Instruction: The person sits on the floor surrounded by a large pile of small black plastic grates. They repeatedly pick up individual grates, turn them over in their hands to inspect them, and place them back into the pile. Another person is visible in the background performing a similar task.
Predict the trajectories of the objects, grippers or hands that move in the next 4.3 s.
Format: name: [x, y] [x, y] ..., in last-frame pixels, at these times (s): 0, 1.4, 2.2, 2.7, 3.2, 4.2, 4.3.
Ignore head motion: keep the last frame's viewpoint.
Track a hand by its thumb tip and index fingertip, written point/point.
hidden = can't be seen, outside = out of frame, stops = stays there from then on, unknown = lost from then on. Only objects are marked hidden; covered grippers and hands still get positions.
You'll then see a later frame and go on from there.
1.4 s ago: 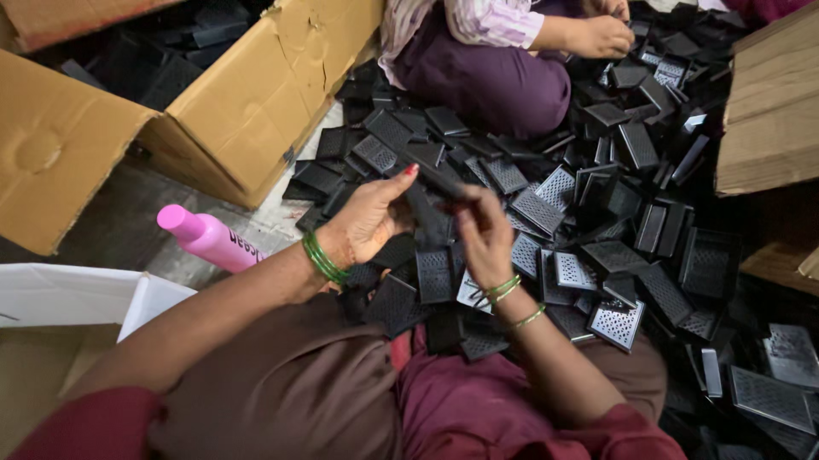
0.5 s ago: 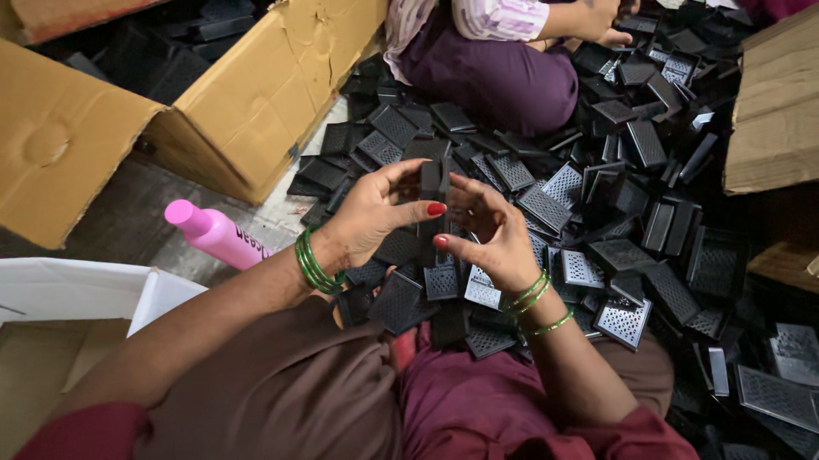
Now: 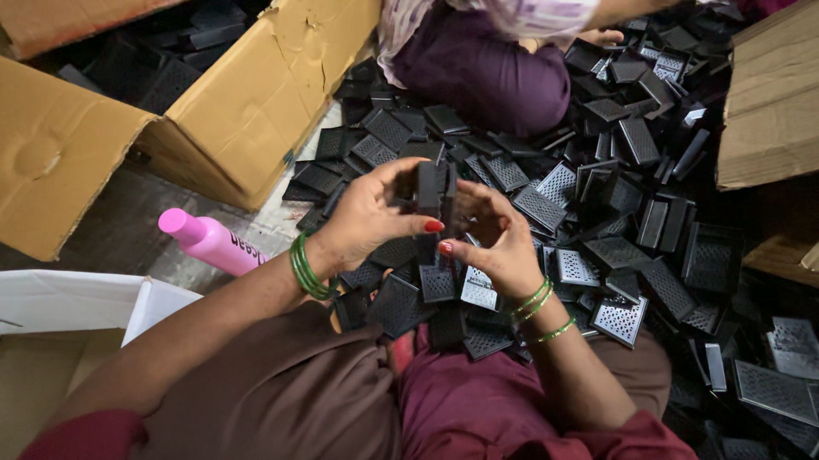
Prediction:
black plastic grate tray: [427, 204] [438, 217] [436, 186] [464, 211] [454, 183] [452, 209] [448, 203]
black perforated grate lid: [449, 204] [445, 224] [440, 191] [468, 207] [461, 183] [471, 205] [479, 194]
left hand: [429, 227]/[432, 167] [432, 225]/[434, 198] [430, 234]/[436, 210] [438, 249]/[429, 214] [443, 237]/[420, 210] [447, 265]/[449, 181] [447, 268]/[448, 185]
right hand: [443, 249]/[456, 184] [461, 206]/[458, 194] [459, 214]/[454, 196] [487, 216]/[493, 181] [454, 230]/[491, 172] [460, 257]/[471, 176] [462, 248]/[482, 170]

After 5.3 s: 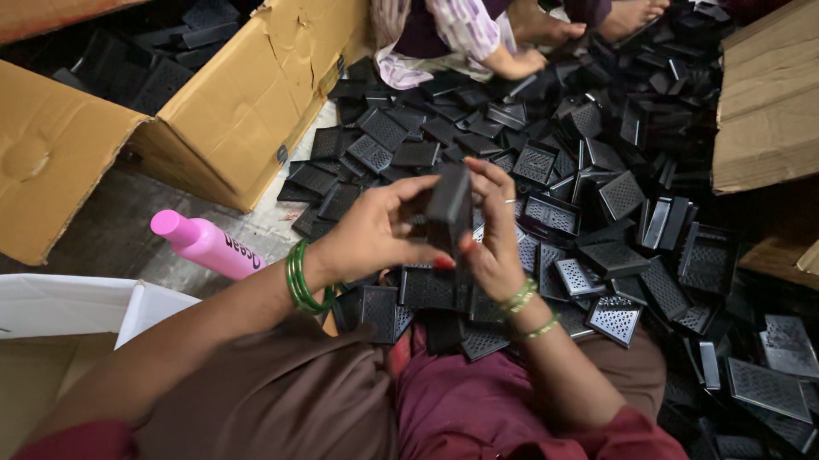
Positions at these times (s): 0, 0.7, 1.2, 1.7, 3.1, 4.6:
black plastic grate tray: [444, 208] [459, 184] [254, 69] hidden hidden hidden
black perforated grate lid: [459, 211] [473, 184] [258, 71] hidden hidden hidden
black perforated grate lid: hidden hidden hidden hidden [437, 269] [475, 218]
black plastic grate tray: hidden hidden hidden hidden [386, 246] [413, 226]
left hand: [439, 259]/[453, 182] [452, 234]/[438, 215] [268, 91]/[273, 101] [178, 18]/[122, 1] [383, 263]/[374, 218] [424, 258]/[420, 205]
right hand: [463, 238]/[463, 179] [491, 180]/[481, 194] [481, 246]/[495, 210] [508, 238]/[510, 219] [449, 286]/[438, 248] [472, 247]/[487, 202]

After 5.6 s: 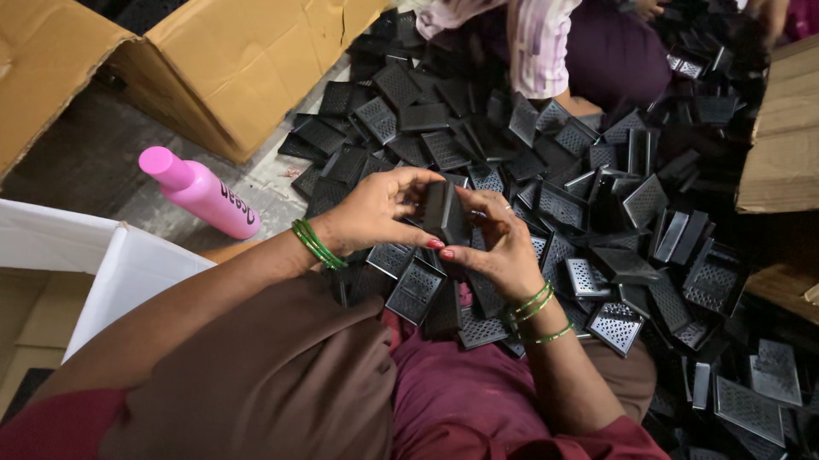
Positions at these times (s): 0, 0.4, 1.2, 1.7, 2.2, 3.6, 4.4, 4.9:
black perforated grate lid: [453, 215] [447, 219] [441, 217] [447, 221] [430, 189] [434, 167] outside hidden
black plastic grate tray: [436, 212] [431, 217] [430, 213] [441, 220] [427, 186] [425, 170] [542, 218] [426, 190]
left hand: [429, 243]/[445, 185] [424, 242]/[441, 185] [422, 234]/[434, 188] [409, 202]/[414, 186] [411, 228]/[401, 220] [439, 189]/[429, 125] [44, 356]/outside [351, 201]/[342, 178]
right hand: [444, 256]/[456, 194] [440, 260]/[450, 200] [425, 251]/[452, 200] [463, 235]/[460, 216] [448, 222]/[455, 207] [478, 161]/[452, 158] [573, 201]/[549, 198] [464, 167]/[447, 171]

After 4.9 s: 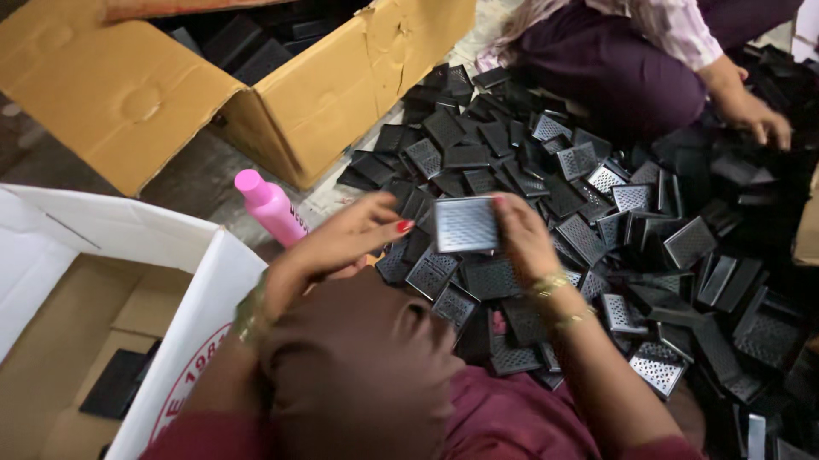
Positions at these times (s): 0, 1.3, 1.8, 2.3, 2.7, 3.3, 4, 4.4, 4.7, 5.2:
black plastic grate tray: [466, 224] [560, 194] [516, 219] [496, 214] [483, 224] [466, 198] [210, 254] [73, 284] [365, 148] [606, 205]
black perforated grate lid: hidden hidden hidden hidden hidden [492, 269] [470, 266] [504, 226] [543, 200] [651, 201]
left hand: [397, 227]/[390, 208] [536, 162]/[533, 148] [522, 219]/[524, 179] [505, 209]/[500, 181] [502, 197]/[502, 205] [474, 164]/[482, 183] [137, 259]/[106, 232] [120, 276]/[91, 258] [372, 207]/[353, 130] [620, 256]/[607, 163]
right hand: [503, 204]/[487, 207] [593, 197]/[547, 182] [492, 250]/[487, 240] [530, 247]/[534, 245] [537, 220]/[548, 190] [562, 215]/[561, 193] [477, 271]/[482, 242] [497, 243]/[507, 233] [540, 223]/[546, 195] [633, 256]/[642, 184]

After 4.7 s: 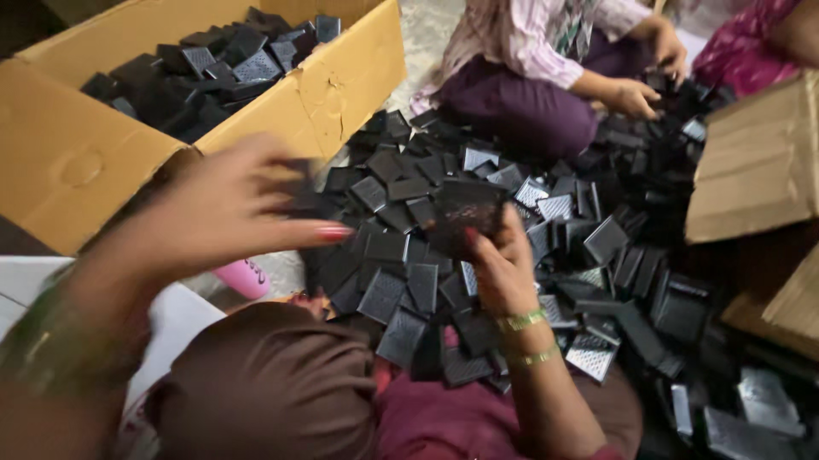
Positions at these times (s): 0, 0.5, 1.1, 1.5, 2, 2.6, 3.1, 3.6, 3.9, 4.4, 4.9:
black plastic grate tray: [301, 189] [512, 214] [500, 213] [493, 217] [494, 216] [480, 205] [233, 71] hidden hidden hidden hidden
black perforated grate lid: [466, 217] [535, 205] [515, 213] [508, 218] [499, 218] [484, 206] [238, 74] hidden hidden hidden hidden
black plastic grate tray: [401, 337] [401, 337] [401, 337] [401, 337] [401, 337] [401, 337] [401, 337] [413, 273] [446, 230] [425, 223] [404, 236]
left hand: [311, 240]/[290, 174] [526, 255]/[511, 180] [505, 262]/[503, 181] [497, 261]/[503, 185] [488, 209]/[493, 192] [459, 237]/[444, 216] [217, 40]/[198, 52] [416, 277]/[420, 227] [431, 274]/[434, 205] [450, 257]/[438, 202] [435, 213]/[422, 208]
right hand: [473, 239]/[475, 214] [538, 254]/[545, 194] [502, 270]/[530, 197] [500, 275]/[519, 200] [472, 247]/[523, 196] [486, 237]/[483, 222] [406, 330]/[405, 280] [422, 291]/[424, 278] [439, 263]/[447, 266] [453, 264]/[444, 263] [420, 318]/[413, 275]

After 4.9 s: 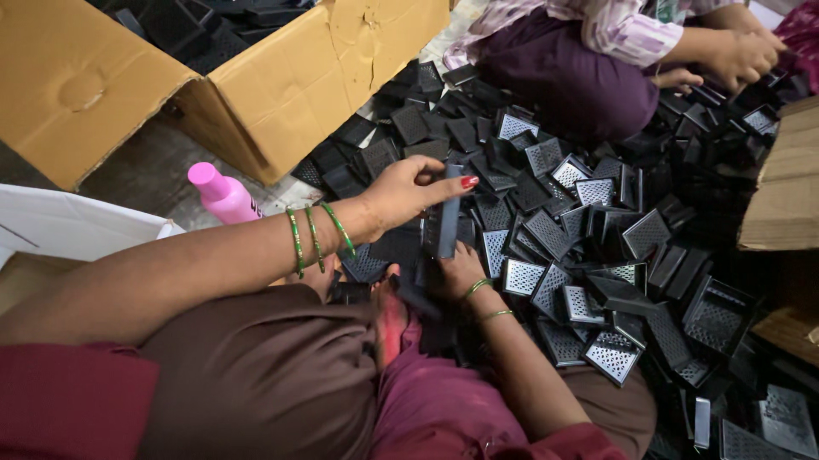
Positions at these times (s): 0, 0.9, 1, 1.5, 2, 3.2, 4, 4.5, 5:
black plastic grate tray: [445, 212] [475, 242] [474, 241] [491, 246] [496, 228] hidden hidden hidden hidden
black perforated grate lid: [429, 275] [476, 232] [473, 233] [468, 250] [461, 239] hidden hidden hidden hidden
black perforated grate lid: hidden [405, 299] [405, 299] [405, 299] [405, 299] [405, 299] [392, 303] [473, 225] [491, 213]
black plastic grate tray: hidden hidden hidden hidden hidden hidden [424, 243] [431, 229] [459, 217]
left hand: [466, 184]/[449, 175] [474, 214]/[471, 220] [474, 213]/[472, 218] [466, 214]/[473, 219] [464, 211]/[468, 220] [278, 12]/[266, 15] [427, 261]/[426, 236] [450, 224]/[441, 195] [462, 245]/[469, 195]
right hand: [429, 287]/[427, 243] [459, 285]/[501, 185] [453, 286]/[494, 186] [459, 305]/[488, 200] [447, 289]/[486, 191] [483, 256]/[510, 240] [387, 335]/[384, 287] [457, 248]/[474, 215] [460, 257]/[493, 199]

